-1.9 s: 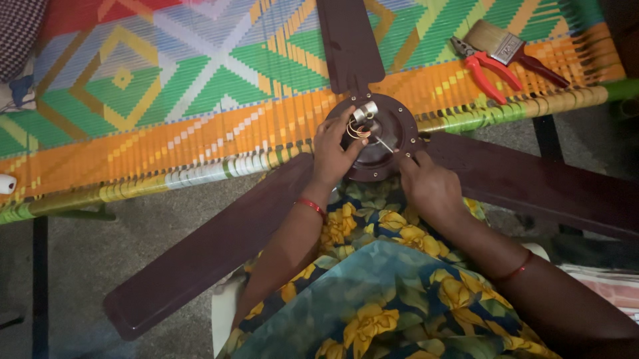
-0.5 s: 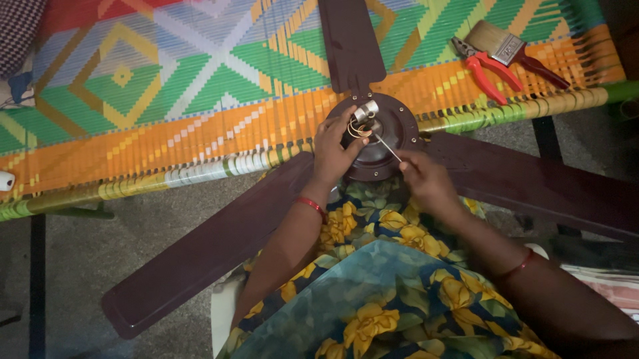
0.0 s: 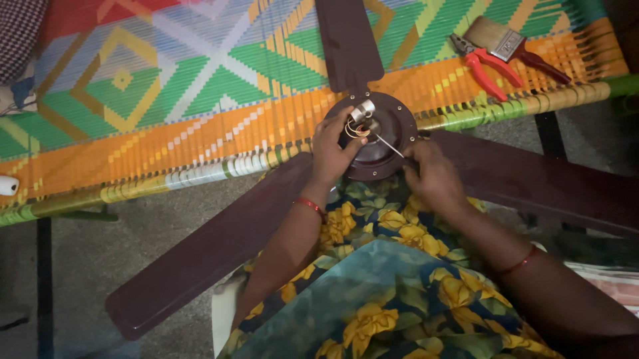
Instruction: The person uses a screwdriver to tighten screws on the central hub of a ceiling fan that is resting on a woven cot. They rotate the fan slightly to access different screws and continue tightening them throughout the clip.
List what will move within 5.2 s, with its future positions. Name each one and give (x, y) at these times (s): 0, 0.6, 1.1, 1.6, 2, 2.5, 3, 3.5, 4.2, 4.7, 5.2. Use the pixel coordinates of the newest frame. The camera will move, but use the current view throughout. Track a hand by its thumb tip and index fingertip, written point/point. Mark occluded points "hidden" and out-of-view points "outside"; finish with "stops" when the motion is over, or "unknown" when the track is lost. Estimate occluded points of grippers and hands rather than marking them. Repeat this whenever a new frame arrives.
right hand: (405, 167)/(410, 152) (402, 164)/(411, 161) (400, 164)/(410, 158) (393, 169)/(403, 152) (396, 163)/(399, 156) (400, 165)/(403, 150) (394, 168)/(398, 149) (396, 162)/(397, 149) (402, 166)/(403, 149) (397, 160)/(405, 153) (396, 159)/(401, 154)

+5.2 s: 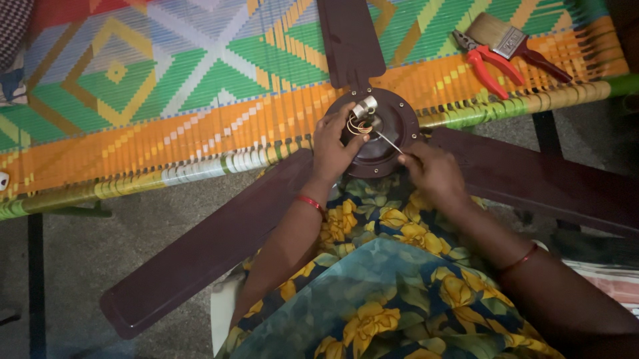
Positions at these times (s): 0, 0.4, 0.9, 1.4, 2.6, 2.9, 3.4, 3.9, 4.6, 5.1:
right hand: (399, 156)/(404, 150) (403, 166)/(404, 154) (400, 162)/(408, 151) (399, 161)/(403, 157) (400, 165)/(406, 149) (401, 160)/(404, 156) (397, 170)/(400, 150) (406, 165)/(403, 143) stops

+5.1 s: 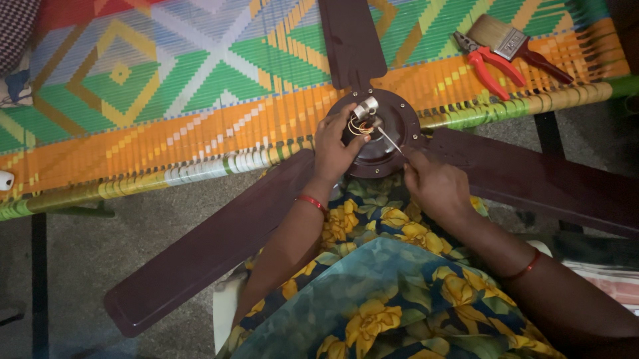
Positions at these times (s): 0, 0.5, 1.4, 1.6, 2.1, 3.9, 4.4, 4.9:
screwdriver with black handle: (401, 153) (401, 150) (404, 152) (406, 148) (406, 147) (429, 142) (422, 140) (418, 132)
right hand: (406, 167)/(406, 150) (407, 169)/(407, 147) (404, 166)/(411, 148) (410, 159)/(415, 157) (406, 149)/(403, 146) (432, 149)/(432, 136) (424, 147)/(425, 135) (423, 152)/(423, 132)

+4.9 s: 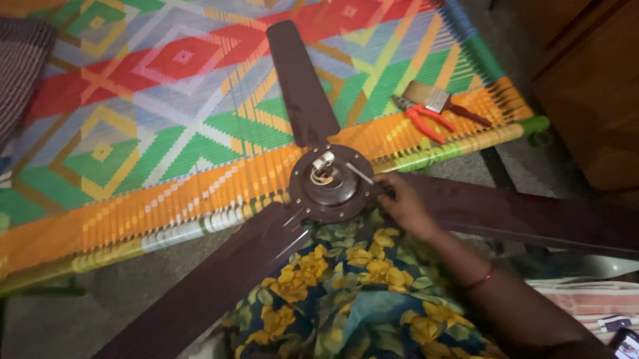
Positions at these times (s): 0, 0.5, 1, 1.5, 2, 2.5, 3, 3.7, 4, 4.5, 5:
screwdriver with black handle: (371, 182) (365, 189) (358, 191) (357, 193) (355, 193) (359, 196) (359, 193) (365, 191) (359, 187) (359, 191) (357, 193)
left hand: outside (314, 191)/(302, 164) (320, 196)/(304, 164) (320, 195)/(303, 162) (330, 190)/(319, 152) (332, 187)/(320, 153) (333, 187)/(318, 155) (326, 189)/(298, 152) (327, 189)/(297, 152) (327, 190)/(306, 154) (328, 190)/(310, 154)
right hand: (379, 198)/(376, 181) (371, 202)/(366, 182) (367, 206)/(359, 188) (366, 208)/(359, 191) (364, 210)/(357, 192) (355, 205)/(355, 187) (362, 190)/(355, 190) (364, 199)/(367, 187) (359, 195)/(363, 183) (360, 198)/(362, 188) (358, 201)/(358, 191)

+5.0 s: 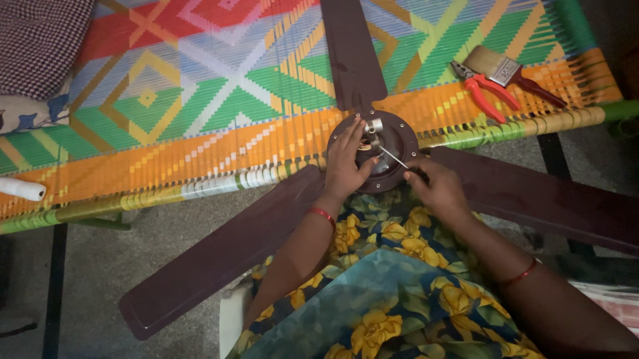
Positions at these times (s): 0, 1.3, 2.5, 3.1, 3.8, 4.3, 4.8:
screwdriver with black handle: (406, 167) (402, 163) (411, 168) (430, 149) (397, 138) (393, 139) (397, 131)
left hand: (376, 161)/(362, 121) (380, 160)/(371, 133) (375, 158)/(353, 116) (372, 148)/(355, 112) (367, 129)/(369, 121) (364, 129)/(365, 121) (350, 134)/(353, 124)
right hand: (406, 175)/(408, 165) (419, 200)/(408, 163) (410, 181)/(412, 164) (423, 163)/(419, 152) (394, 155)/(391, 132) (389, 155)/(385, 134) (392, 152)/(389, 129)

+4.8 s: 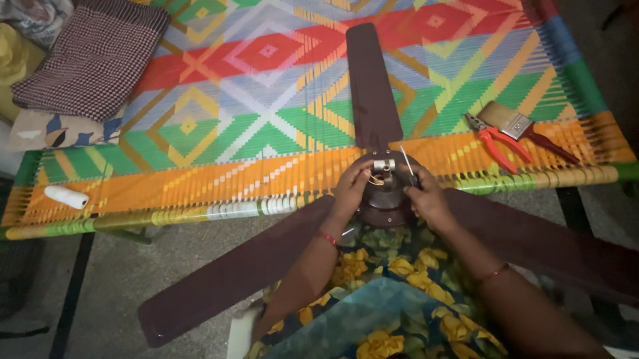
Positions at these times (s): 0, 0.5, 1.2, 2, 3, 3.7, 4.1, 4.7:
screwdriver with black handle: (411, 173) (412, 173) (429, 166) (412, 201) (409, 194) (409, 194) (411, 196) (424, 193)
brown three-blade ceiling fan: (385, 190) (386, 188) (389, 186) (388, 183) (389, 182) (389, 175) (389, 173) (388, 157)
left hand: (368, 172)/(371, 163) (377, 175)/(378, 163) (373, 175)/(374, 162) (377, 175)/(373, 160) (377, 176)/(371, 162) (386, 161)/(386, 153) (387, 169)/(386, 152) (363, 173)/(345, 156)
right hand: (406, 191)/(404, 170) (407, 189)/(407, 168) (423, 180)/(425, 164) (415, 218)/(418, 200) (412, 214)/(413, 191) (414, 211)/(414, 189) (413, 209)/(413, 190) (428, 206)/(430, 193)

